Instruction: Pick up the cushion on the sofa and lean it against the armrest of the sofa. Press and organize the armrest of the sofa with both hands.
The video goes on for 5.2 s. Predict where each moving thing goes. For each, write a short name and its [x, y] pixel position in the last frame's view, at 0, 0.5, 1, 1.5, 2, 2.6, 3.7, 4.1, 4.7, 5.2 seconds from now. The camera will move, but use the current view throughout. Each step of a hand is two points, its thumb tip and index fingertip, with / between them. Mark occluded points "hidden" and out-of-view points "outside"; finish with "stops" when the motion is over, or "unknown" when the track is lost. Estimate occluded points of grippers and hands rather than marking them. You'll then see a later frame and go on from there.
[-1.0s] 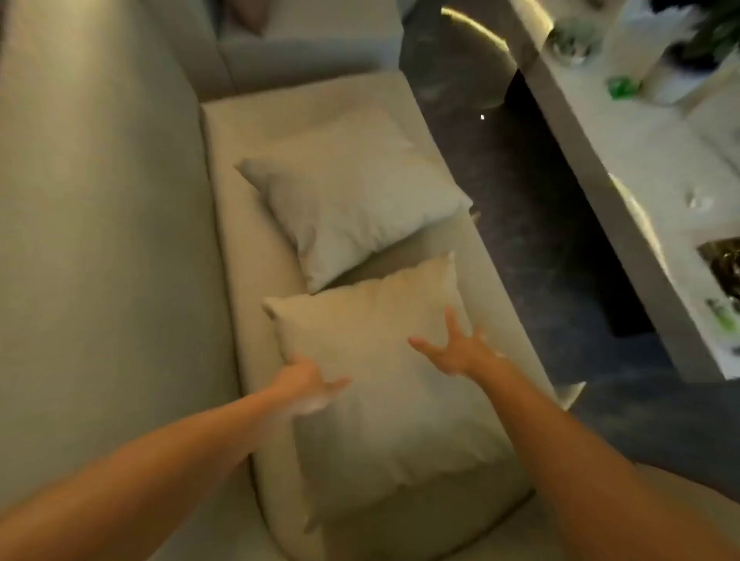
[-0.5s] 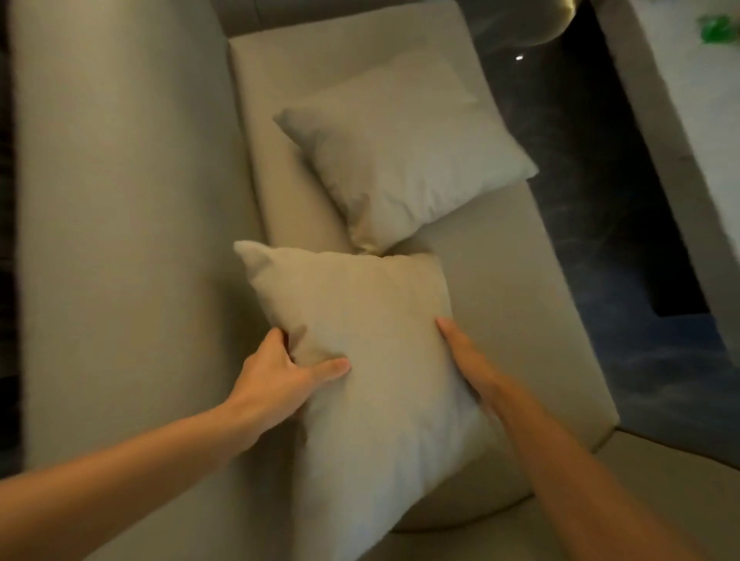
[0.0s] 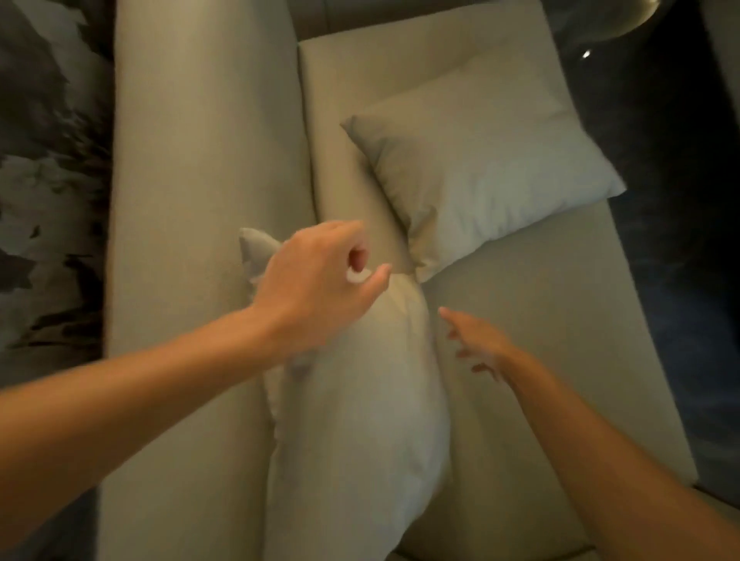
light beige square cushion: [480, 160] [466, 169] [385, 123] [313, 106] [318, 44] stops
curved cream sofa with tan back: [358, 312] [358, 312] [358, 312] [358, 312] [358, 312] [461, 491] [406, 458] [369, 428] [367, 471] [352, 442]
left hand: [389, 265]/[352, 265] [436, 179]/[405, 193] [346, 66]/[336, 85] [265, 160]/[262, 128] outside/[172, 550] outside outside outside/[110, 536] outside outside/[263, 539]
right hand: [440, 306]/[441, 316] [481, 172]/[517, 142] [428, 101]/[445, 121] [338, 186]/[337, 184] outside/[414, 504] outside outside outside outside outside

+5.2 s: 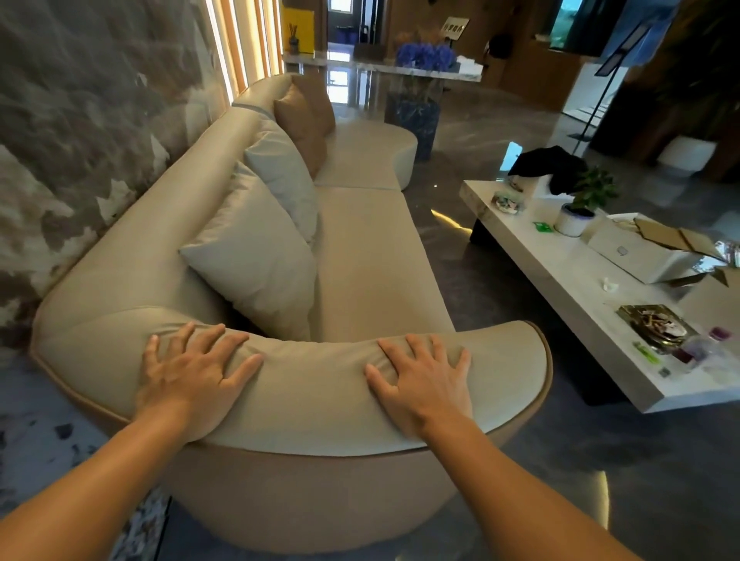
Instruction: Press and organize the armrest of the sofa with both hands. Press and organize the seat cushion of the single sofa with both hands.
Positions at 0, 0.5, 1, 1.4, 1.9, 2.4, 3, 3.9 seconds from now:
curved cream sofa with tan back: [306, 307] [487, 478] stops
left hand: [255, 355]/[248, 334] [380, 502]/[343, 474] unknown
right hand: [371, 363]/[384, 334] [518, 541]/[531, 530] unknown

